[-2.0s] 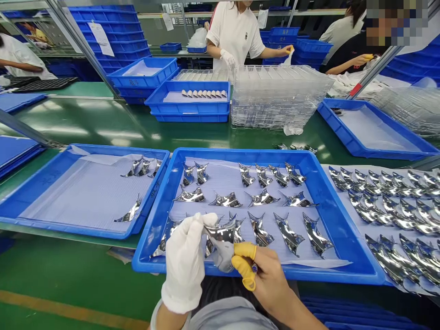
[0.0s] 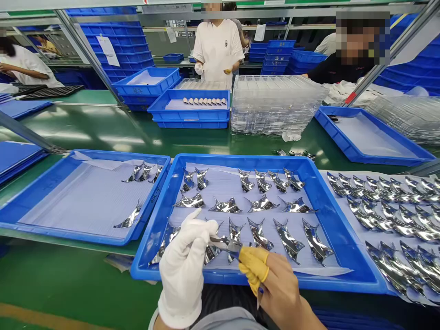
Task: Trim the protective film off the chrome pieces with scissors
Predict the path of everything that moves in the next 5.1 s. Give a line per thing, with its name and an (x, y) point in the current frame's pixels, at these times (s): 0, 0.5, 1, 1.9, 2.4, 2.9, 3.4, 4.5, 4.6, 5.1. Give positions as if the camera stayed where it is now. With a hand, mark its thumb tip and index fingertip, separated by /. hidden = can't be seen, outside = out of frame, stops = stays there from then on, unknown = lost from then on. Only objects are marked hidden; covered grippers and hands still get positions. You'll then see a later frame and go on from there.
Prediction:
curved chrome piece: (227, 246) (227, 257) (226, 259) (223, 257) (222, 262) (227, 256) (222, 255) (218, 233) (217, 233) (220, 172)
thin blue-tipped trimming tool: (260, 293) (264, 265) (262, 254) (260, 253) (264, 255) (263, 261) (261, 260) (253, 276) (248, 277) (252, 256)
left hand: (204, 236)/(211, 229) (211, 235)/(211, 230) (213, 218)/(210, 216) (213, 212)/(209, 210) (234, 230)/(232, 235) (214, 213)/(215, 214) (205, 225)/(206, 220) (197, 222)/(206, 215) (196, 220)/(204, 210) (182, 223)/(186, 212)
right hand: (253, 265)/(234, 263) (236, 262)/(240, 278) (238, 254)/(238, 259) (235, 253)/(234, 258) (230, 241)/(236, 258) (231, 257)/(237, 268) (234, 259)/(235, 270) (236, 258)/(227, 256) (232, 257)/(225, 258) (217, 180)/(218, 181)

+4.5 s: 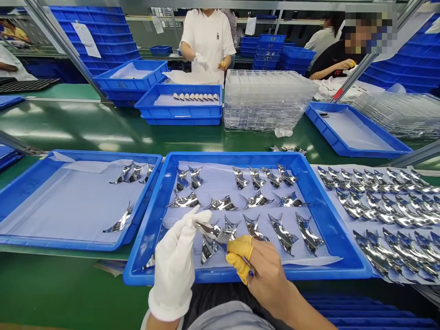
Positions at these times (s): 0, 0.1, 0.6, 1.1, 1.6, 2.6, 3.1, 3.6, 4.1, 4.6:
curved chrome piece: (214, 234) (214, 233) (217, 170) (209, 175) stops
curved chrome piece: (240, 178) (240, 178) (240, 178) (238, 178) (223, 212) (225, 249) (212, 264) (223, 237) (217, 241) (222, 238)
thin blue-tipped trimming tool: (250, 274) (246, 275) (249, 254) (252, 235) (254, 216) (259, 261) (249, 264) (260, 257) (248, 294) (252, 271)
left hand: (192, 223)/(202, 215) (191, 221)/(199, 210) (177, 224)/(180, 213) (181, 223)/(187, 215) (221, 222)/(221, 206) (182, 223)/(203, 217) (212, 227)/(214, 233) unknown
right hand: (233, 257)/(224, 255) (229, 256)/(222, 258) (211, 178)/(213, 180) (229, 168)/(232, 164) (232, 210)/(227, 212) (238, 249)/(235, 264) (225, 265)/(232, 280) (238, 241)/(234, 251) (243, 266)/(225, 251) (244, 251)/(226, 244)

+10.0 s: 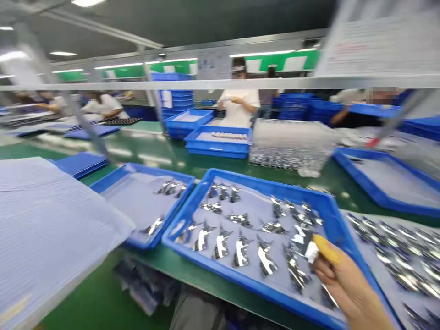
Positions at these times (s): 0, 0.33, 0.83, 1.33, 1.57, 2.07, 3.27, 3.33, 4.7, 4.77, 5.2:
curved chrome piece: hidden (431, 299) hidden hidden outside outside (396, 227) (395, 228) (378, 226) stops
curved chrome piece: (278, 208) (278, 208) (278, 208) (278, 208) (278, 208) (278, 208) (280, 212) (281, 212) (285, 268) (282, 267) (260, 259)
thin blue-tipped trimming tool: hidden outside outside hidden hidden hidden hidden hidden (335, 288) (331, 287) (301, 300)

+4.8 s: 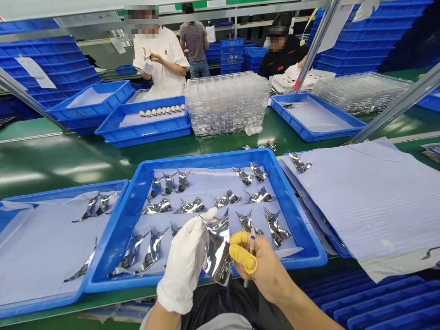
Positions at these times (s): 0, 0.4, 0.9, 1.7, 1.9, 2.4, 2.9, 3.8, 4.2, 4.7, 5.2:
curved chrome piece: (217, 250) (190, 255) (190, 258) (196, 248) (186, 260) (191, 272) (187, 270) (189, 277) (187, 280) (191, 272) (194, 261)
thin blue-tipped trimming tool: (250, 259) (220, 295) (208, 307) (219, 273) (222, 268) (225, 264) (220, 257) (229, 259) (226, 261) (227, 277) (228, 270)
left hand: (203, 223)/(209, 216) (169, 242)/(175, 230) (172, 248)/(169, 239) (171, 257)/(170, 244) (169, 250)/(167, 241) (174, 233)/(177, 232) (179, 234)/(174, 229) unknown
right hand: (225, 251)/(237, 259) (204, 273)/(188, 280) (204, 276)/(188, 271) (205, 258)/(197, 276) (195, 265)/(200, 281) (193, 270)/(206, 274) (197, 254)/(205, 264) (192, 253)/(207, 267) (187, 264)/(206, 275) (191, 284)/(209, 294) (199, 272)/(213, 286)

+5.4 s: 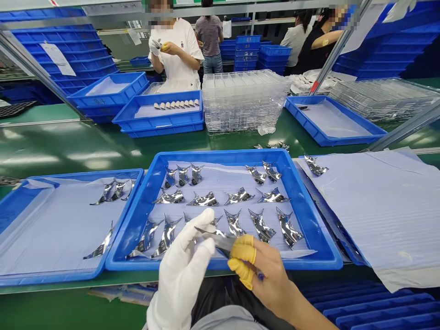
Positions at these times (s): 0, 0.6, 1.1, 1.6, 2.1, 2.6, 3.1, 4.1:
curved chrome piece: (220, 242) (217, 257) (216, 261) (216, 268) (213, 267) (213, 264) (211, 269) (214, 252)
left hand: (205, 239)/(203, 218) (205, 240)/(208, 225) (205, 243)/(208, 227) (208, 247)/(210, 232) (207, 245)/(209, 229) stops
right hand: (230, 260)/(223, 263) (234, 251)/(221, 232) (229, 260)/(208, 251) (226, 260)/(213, 274) (225, 260)/(212, 276) (225, 258)/(206, 265) (224, 266)/(205, 261) (223, 266)/(215, 253)

